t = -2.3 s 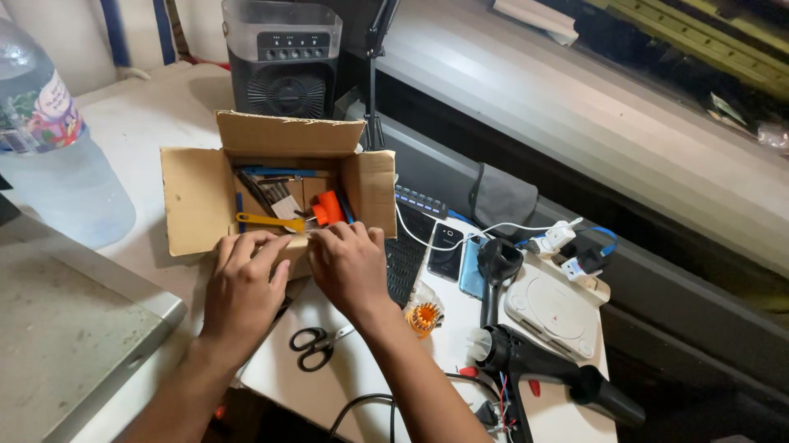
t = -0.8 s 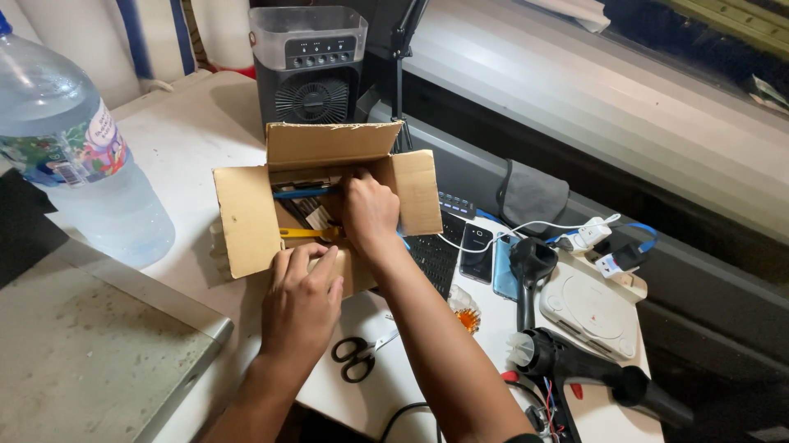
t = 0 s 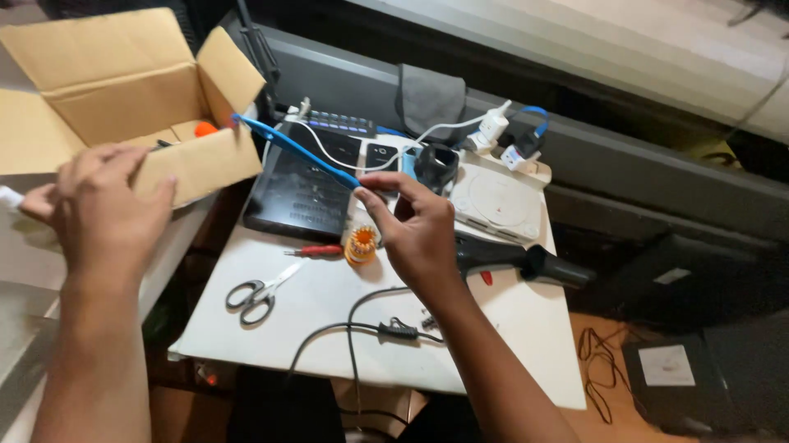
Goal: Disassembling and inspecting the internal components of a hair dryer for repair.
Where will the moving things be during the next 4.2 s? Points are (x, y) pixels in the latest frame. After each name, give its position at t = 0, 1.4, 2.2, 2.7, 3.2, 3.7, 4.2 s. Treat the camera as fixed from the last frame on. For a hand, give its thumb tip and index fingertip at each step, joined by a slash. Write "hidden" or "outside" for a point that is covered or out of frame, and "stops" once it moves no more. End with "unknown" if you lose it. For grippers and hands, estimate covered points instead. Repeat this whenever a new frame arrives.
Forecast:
open cardboard box: (129, 117) (260, 139) stops
blue-handled brush: (314, 160) (442, 296) (420, 245) (424, 248) (434, 243) (437, 235) (433, 231)
black hair dryer body with exposed fan and cord: (481, 255) (482, 240) (483, 236) (487, 241) (482, 241) stops
left hand: (166, 177)/(152, 151) (436, 291)/(451, 301) (408, 229)/(432, 246) (414, 237)/(431, 243) (436, 233)/(435, 249) (441, 223)/(427, 248) (434, 215)/(440, 241)
right hand: (358, 193)/(358, 184) (489, 310)/(493, 281) (491, 316)/(498, 281) (488, 312)/(500, 271) (448, 260)/(456, 216) (445, 254)/(448, 222) (445, 257)/(447, 224)

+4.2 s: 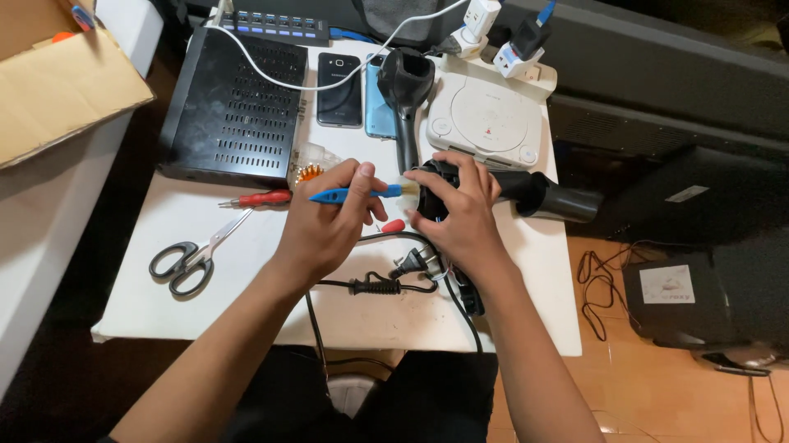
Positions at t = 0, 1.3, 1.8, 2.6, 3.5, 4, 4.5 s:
left hand: (372, 171)/(386, 202) (366, 166)/(376, 199) (364, 166)/(368, 201) (364, 166)/(373, 199) (376, 174)/(377, 214) (371, 171)/(370, 210) (363, 169)/(371, 208)

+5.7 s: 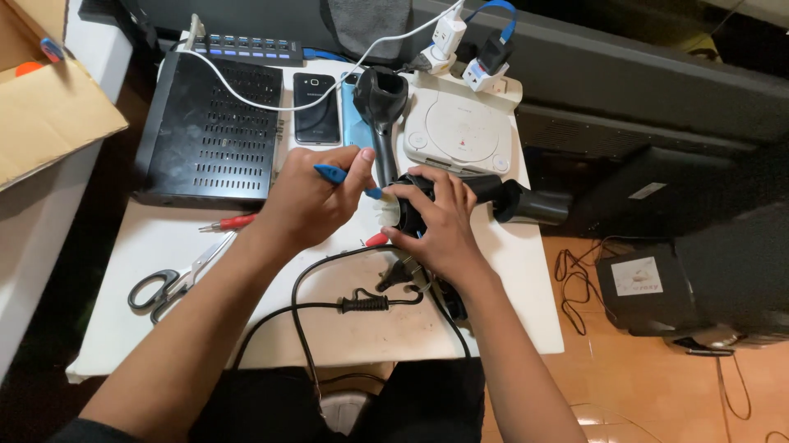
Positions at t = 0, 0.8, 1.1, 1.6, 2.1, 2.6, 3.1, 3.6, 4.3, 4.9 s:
blue-handled brush: (353, 183) (347, 203) (336, 191) (345, 201) (336, 192) (336, 196) (351, 206) (347, 209) (346, 205) (350, 210)
left hand: (368, 146)/(360, 188) (353, 165)/(353, 204) (344, 157)/(345, 200) (360, 172)/(350, 208) (351, 161)/(339, 202) (350, 159)/(340, 204) (367, 178)/(346, 213) stops

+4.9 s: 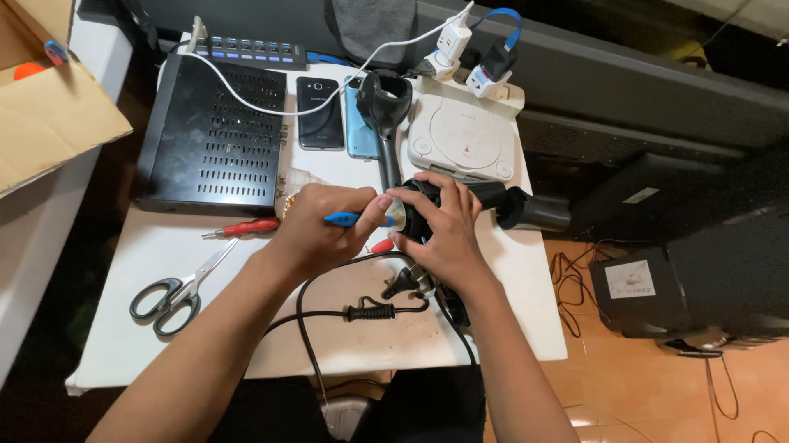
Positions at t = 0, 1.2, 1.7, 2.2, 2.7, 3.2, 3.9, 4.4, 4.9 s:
blue-handled brush: (364, 220) (355, 212) (353, 206) (360, 215) (357, 209) (354, 207) (355, 219) (358, 212) (355, 210)
left hand: (383, 193)/(357, 227) (369, 182)/(350, 222) (366, 175)/(343, 213) (378, 186)/(349, 223) (370, 176)/(350, 219) (363, 172)/(347, 216) (366, 180)/(349, 225) stops

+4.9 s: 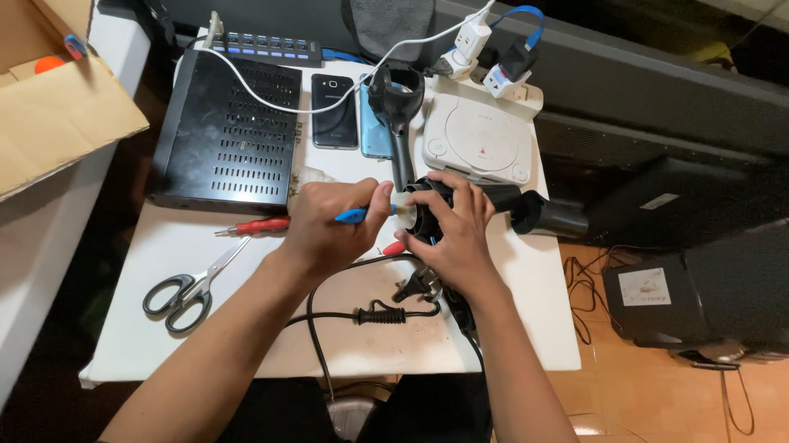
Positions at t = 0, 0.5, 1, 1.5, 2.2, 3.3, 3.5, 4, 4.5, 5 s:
left hand: (386, 183)/(359, 222) (396, 189)/(375, 226) (390, 189)/(365, 225) (390, 186)/(364, 222) (383, 178)/(368, 220) (384, 172)/(361, 212) (383, 177)/(359, 212) (381, 172)/(358, 210) (384, 174)/(366, 212) (386, 179)/(374, 215)

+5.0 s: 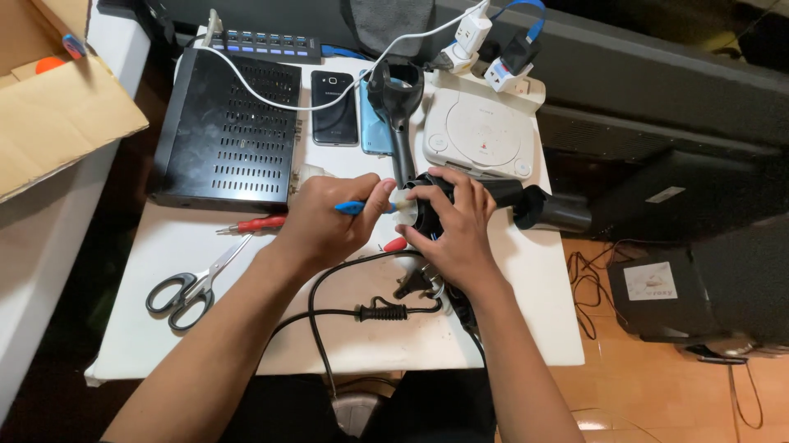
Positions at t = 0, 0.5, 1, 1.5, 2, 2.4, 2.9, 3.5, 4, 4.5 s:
blue-handled brush: (371, 207) (357, 195) (374, 210) (358, 206) (404, 223) stops
black hair dryer body with exposed fan and cord: (448, 203) (447, 204) (448, 204) (459, 212) (466, 212) (457, 207) (438, 199) (414, 206) (423, 196) (417, 195)
left hand: (385, 177)/(374, 213) (374, 164)/(361, 205) (386, 179)/(371, 213) (354, 203)/(357, 190) (433, 299)/(435, 273) (406, 288)/(414, 267) (443, 291)/(446, 268) (439, 288)/(434, 277) (445, 279)/(437, 256) (438, 278)/(428, 259)
right hand: (399, 230)/(410, 199) (397, 232)/(412, 192) (399, 232)/(411, 189) (473, 290)/(487, 256) (463, 299)/(468, 261) (462, 295)/(465, 260) (460, 305)/(458, 264) (448, 303)/(444, 262) (457, 299)/(448, 259) (452, 301)/(442, 259)

